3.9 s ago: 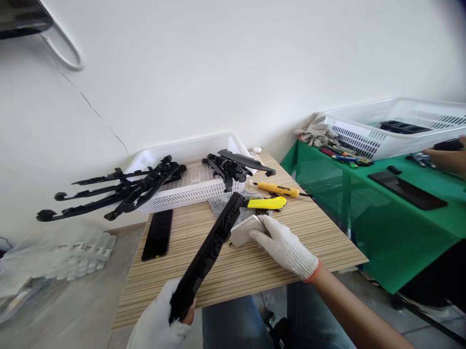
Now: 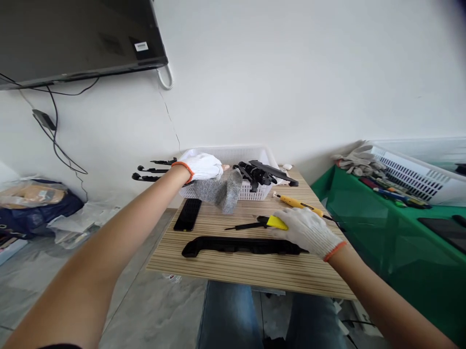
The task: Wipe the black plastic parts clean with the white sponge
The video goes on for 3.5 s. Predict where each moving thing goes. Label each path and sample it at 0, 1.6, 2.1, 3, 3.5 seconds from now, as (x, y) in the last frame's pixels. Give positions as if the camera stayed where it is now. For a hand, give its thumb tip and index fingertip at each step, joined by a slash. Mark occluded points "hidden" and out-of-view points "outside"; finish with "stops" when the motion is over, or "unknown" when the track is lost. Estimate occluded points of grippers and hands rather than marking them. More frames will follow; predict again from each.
yellow utility knife: (275, 223) (260, 225) (264, 213) (344, 202) (422, 232)
black caliper: (248, 226) (248, 226) (250, 224) (258, 214) (254, 216)
right hand: (272, 228)/(276, 219) (256, 194)/(255, 198) (272, 218)/(274, 212) (344, 211)/(356, 212) (410, 224)/(423, 237)

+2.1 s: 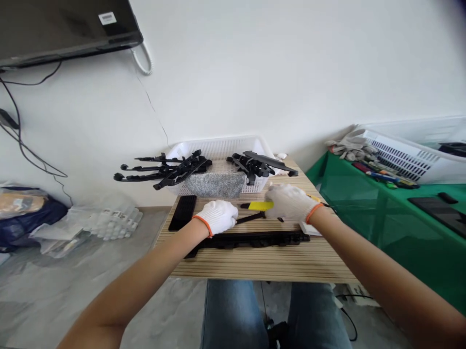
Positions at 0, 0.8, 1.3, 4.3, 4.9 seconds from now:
long black plastic part: (244, 239) (244, 239) (244, 239) (244, 238) (265, 239)
white sponge: (309, 229) (309, 229) (309, 229) hidden (240, 230)
yellow utility knife: (261, 206) (340, 188) (414, 212) (249, 200) (249, 200)
black caliper: (248, 218) (255, 207) (252, 209) (233, 196) (233, 196)
left hand: (233, 220)/(233, 219) (233, 217)/(232, 216) (230, 220)/(228, 220) (233, 247)/(230, 232) (226, 237)/(225, 220)
right hand: (270, 210)/(271, 204) (340, 197)/(351, 198) (402, 205)/(414, 217) unknown

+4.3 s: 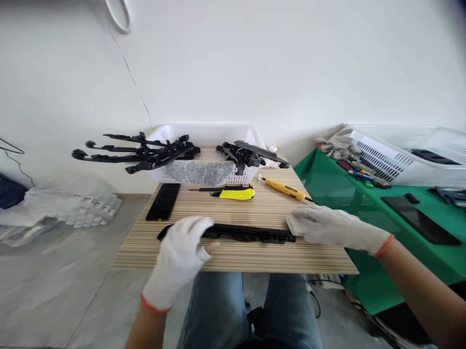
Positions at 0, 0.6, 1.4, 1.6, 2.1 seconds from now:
long black plastic part: (227, 232) (249, 233) (247, 228) (249, 227) (244, 226)
white sponge: hidden (222, 226) (230, 221) (226, 223) (307, 215)
left hand: (215, 242)/(213, 226) (209, 230)/(209, 212) (209, 229)/(204, 211) stops

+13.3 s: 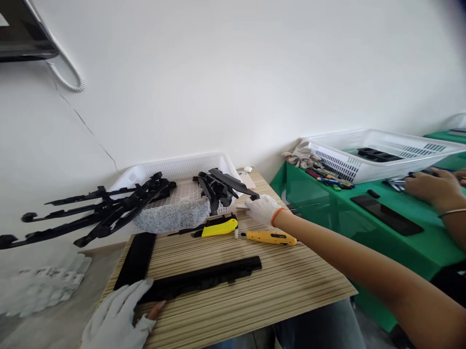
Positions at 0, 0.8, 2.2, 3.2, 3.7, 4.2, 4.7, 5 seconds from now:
long black plastic part: (197, 279) (195, 281) (196, 281) (193, 282) (194, 281) (195, 280) (225, 271) (249, 261)
white sponge: (243, 202) (253, 205) (248, 217) (249, 219) (249, 219) (250, 226) (319, 234) (312, 235)
yellow rotary tool: (269, 238) (269, 238) (269, 238) (260, 203) (260, 209) (264, 207) stops
right hand: (248, 211)/(249, 207) (263, 203)/(258, 203) (267, 220)/(266, 214) (265, 207)/(263, 200) (268, 212)/(262, 197) (253, 235)/(251, 221) (314, 243)/(323, 235) (309, 242)/(320, 230)

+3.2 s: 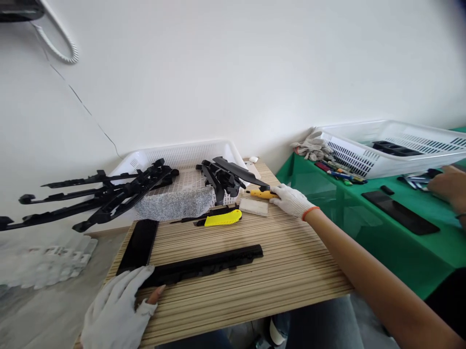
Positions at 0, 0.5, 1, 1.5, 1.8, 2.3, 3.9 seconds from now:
long black plastic part: (195, 268) (196, 267) (198, 266) (227, 260) (253, 251) (259, 250) hidden
white sponge: (253, 207) (253, 207) (255, 217) (329, 228) (321, 229) (321, 231) hidden
right hand: (271, 199)/(268, 191) (274, 204)/(268, 187) (258, 226)/(255, 211) (321, 237)/(330, 229) (315, 236)/(328, 224) (314, 238)/(329, 225) unknown

